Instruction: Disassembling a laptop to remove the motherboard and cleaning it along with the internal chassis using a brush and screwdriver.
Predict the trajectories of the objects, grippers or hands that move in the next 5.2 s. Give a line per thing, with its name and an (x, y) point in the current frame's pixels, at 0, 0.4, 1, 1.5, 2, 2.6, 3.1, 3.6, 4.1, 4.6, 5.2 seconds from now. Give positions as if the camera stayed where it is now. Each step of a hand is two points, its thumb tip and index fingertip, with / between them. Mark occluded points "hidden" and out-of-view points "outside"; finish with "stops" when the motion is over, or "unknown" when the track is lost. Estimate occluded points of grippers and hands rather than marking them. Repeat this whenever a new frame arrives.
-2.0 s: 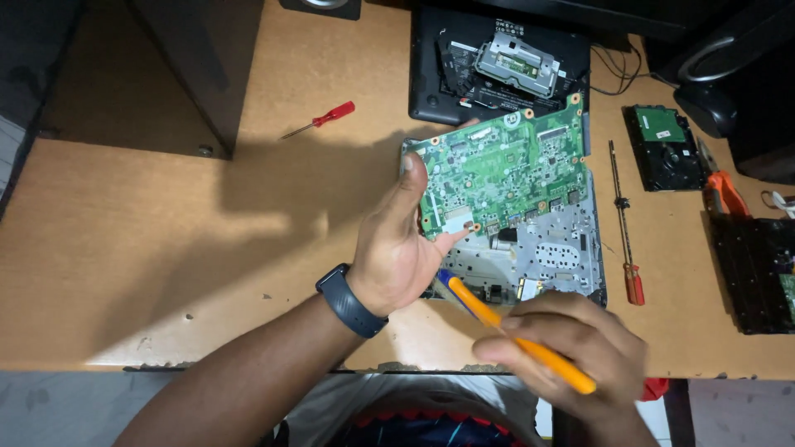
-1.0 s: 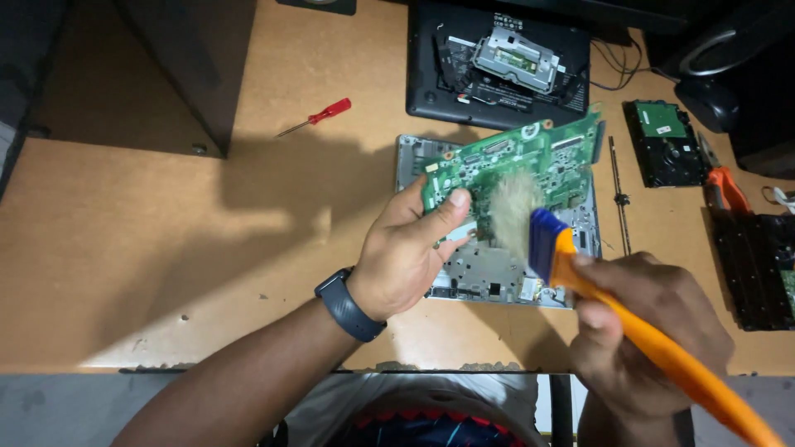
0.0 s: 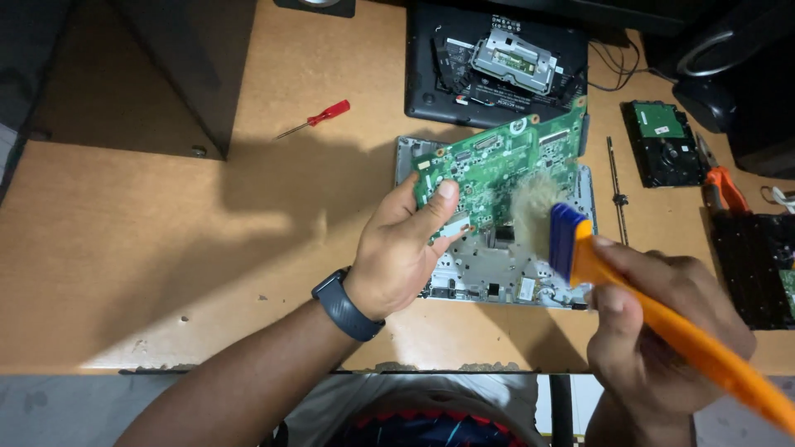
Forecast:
green laptop motherboard: (501, 174) (494, 173) (496, 175) (487, 159) (491, 166) (494, 166) (495, 172) (500, 176) (503, 184) stops
orange-handled brush: (640, 298) (588, 298) (645, 297) (642, 297) (649, 296) (674, 285) (671, 282) (657, 267) (660, 274) (670, 288) (646, 280)
left hand: (447, 188)/(464, 173) (444, 189)/(466, 169) (445, 189)/(464, 175) (432, 181)/(454, 147) (441, 184)/(463, 162) (438, 184)/(456, 175) (443, 186)/(465, 158) (447, 185)/(462, 181) (449, 188)/(455, 195) (453, 189)/(464, 189) (457, 194)/(472, 190)
right hand: (595, 277)/(585, 253) (571, 273)/(554, 263) (604, 271)/(586, 263) (614, 263)/(597, 251) (620, 268)/(617, 245) (649, 279)/(642, 244) (634, 253)/(622, 245) (621, 247)/(613, 251) (647, 259)/(636, 235) (647, 261)/(632, 239) (613, 268)/(607, 248)

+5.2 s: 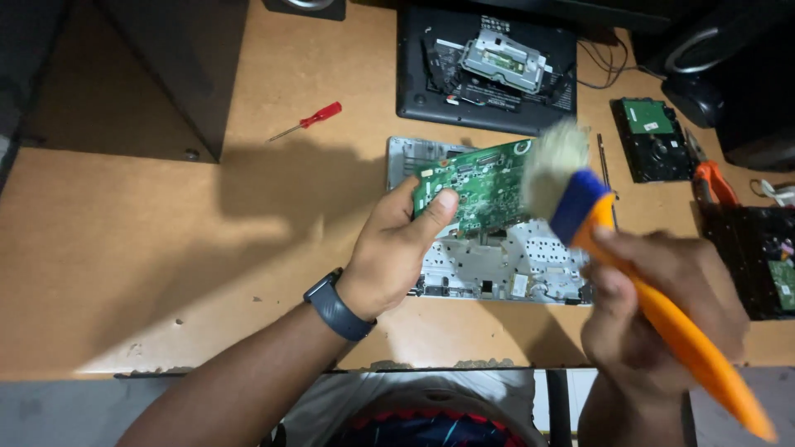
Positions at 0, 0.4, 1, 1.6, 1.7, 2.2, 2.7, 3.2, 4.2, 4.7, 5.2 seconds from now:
orange-handled brush: (634, 273) (602, 284) (623, 297) (603, 300) (584, 278) (587, 295) (563, 302) (559, 284) (600, 284) (607, 281) (616, 266)
left hand: (448, 191)/(464, 187) (454, 194)/(470, 188) (447, 188)/(460, 186) (449, 188)/(459, 195) (447, 190)/(447, 209) (423, 180)/(450, 173) (426, 181)/(452, 207) (409, 174)/(468, 173) (411, 174)/(426, 163) (405, 171)/(418, 159) (405, 172)/(418, 194)
right hand: (601, 262)/(596, 242) (563, 263)/(555, 263) (577, 278)/(572, 257) (552, 279)/(542, 259) (548, 272)/(544, 244) (538, 279)/(527, 250) (517, 282)/(508, 272) (517, 286)/(509, 251) (549, 264)/(534, 255) (565, 255)/(549, 252) (594, 251)/(583, 237)

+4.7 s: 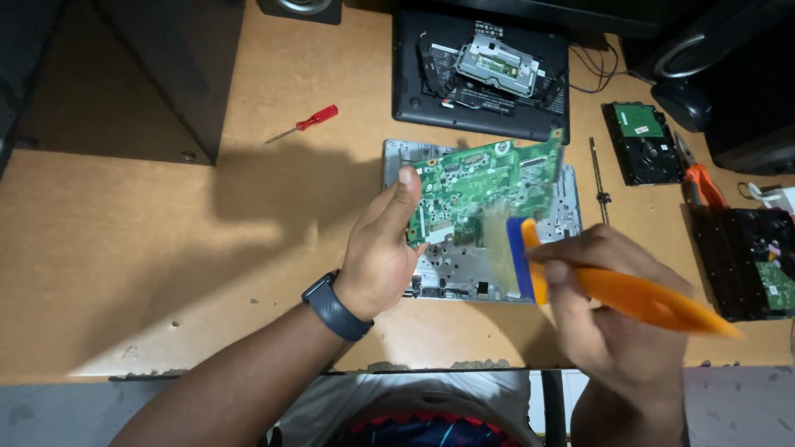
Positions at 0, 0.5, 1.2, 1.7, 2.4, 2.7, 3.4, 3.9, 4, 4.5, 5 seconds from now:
green laptop motherboard: (482, 191) (482, 195) (483, 191) (486, 195) (467, 187) (472, 191) (476, 195) (473, 187) (471, 186) (478, 144) (499, 139)
orange-handled brush: (599, 283) (607, 268) (653, 280) (643, 257) (662, 274) (640, 272) (611, 263) (621, 287) (660, 265) (624, 261) (695, 226)
left hand: (401, 177)/(413, 165) (401, 178)/(413, 199) (398, 174)/(424, 169) (409, 193)/(420, 163) (402, 226)/(389, 165) (412, 215)/(394, 158) (407, 215)/(402, 171) (396, 166)/(407, 164) (394, 165)/(389, 166) (386, 153)/(389, 204) (439, 162)/(438, 112)
right hand: (558, 257)/(542, 255) (585, 253)/(575, 240) (610, 253)/(600, 247) (620, 250)/(619, 222) (621, 260)/(617, 253) (605, 261)/(590, 244) (591, 262)/(587, 239) (595, 278)/(577, 257) (624, 262)/(609, 237) (601, 262)/(585, 227) (682, 235)/(689, 204)

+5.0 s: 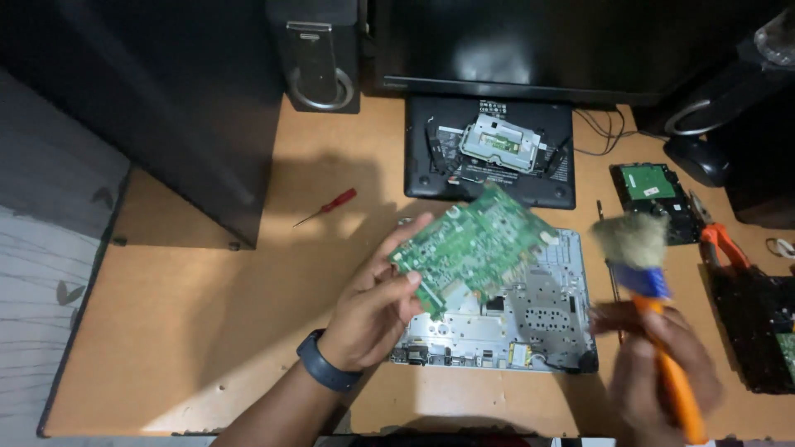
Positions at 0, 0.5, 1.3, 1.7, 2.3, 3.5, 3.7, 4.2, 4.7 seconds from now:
green laptop motherboard: (475, 248) (519, 266) (541, 172) (491, 197) (457, 203) (457, 215) (459, 226) (468, 248) (472, 257)
orange-handled brush: (656, 329) (632, 262) outside (546, 296) (536, 262) (527, 305) (548, 277) (617, 296) (597, 277)
left hand: (421, 274)/(426, 219) (439, 277)/(471, 283) (485, 181)/(506, 174) (434, 212)/(458, 227) (417, 246)/(422, 218) (404, 228)/(428, 232) (408, 233)/(391, 263) (427, 248)/(395, 270) (437, 257)/(423, 273)
right hand: (646, 335)/(649, 309) (592, 267)/(613, 250) (717, 179)/(705, 142) (528, 290)/(541, 286) (509, 280)/(495, 246) (523, 318)/(486, 281) (539, 296)/(520, 284) (658, 319)/(644, 313) (585, 260)/(607, 286)

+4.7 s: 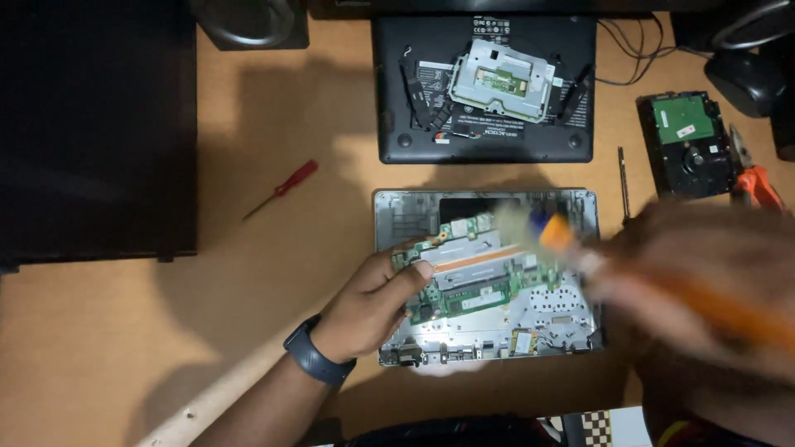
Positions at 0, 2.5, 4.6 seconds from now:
green laptop motherboard: (475, 263) (499, 261) (486, 274)
orange-handled brush: (627, 271) (634, 292) (630, 321)
left hand: (429, 265)/(413, 285) (434, 281)/(455, 264) (438, 287)/(460, 270)
right hand: (613, 250)/(638, 280) (647, 317)/(607, 284) (592, 350)/(584, 314)

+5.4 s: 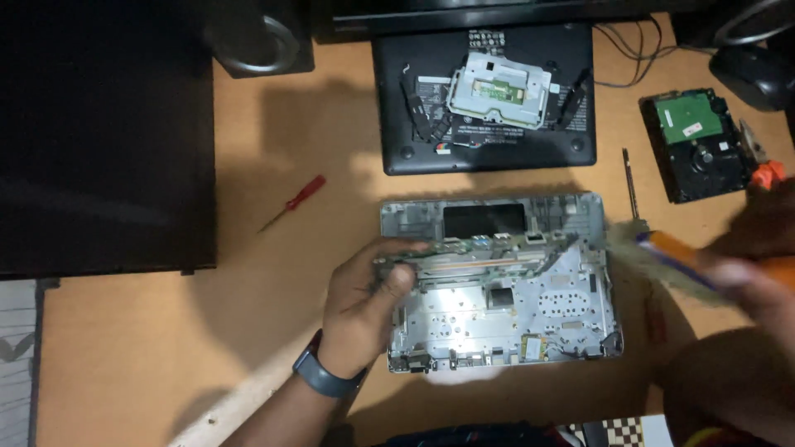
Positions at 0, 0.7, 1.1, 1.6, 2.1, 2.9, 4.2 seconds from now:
green laptop motherboard: (487, 261) (416, 226) (416, 218) (371, 199) (397, 205) (391, 211) (406, 216)
orange-handled brush: (714, 267) (629, 239) (581, 237) (610, 240) (610, 257) (718, 290) outside
left hand: (404, 266)/(421, 247) (360, 231)/(364, 203) (359, 235)/(363, 211) (314, 229)/(311, 198) (332, 239)/(329, 208) (330, 247)/(327, 211) (352, 250)/(347, 221)
right hand: (681, 230)/(638, 248) (641, 265)/(627, 213) (568, 240)/(554, 250) (603, 242)/(584, 233) (616, 259)/(607, 259) (698, 288)/(704, 277) (677, 431)/(668, 433)

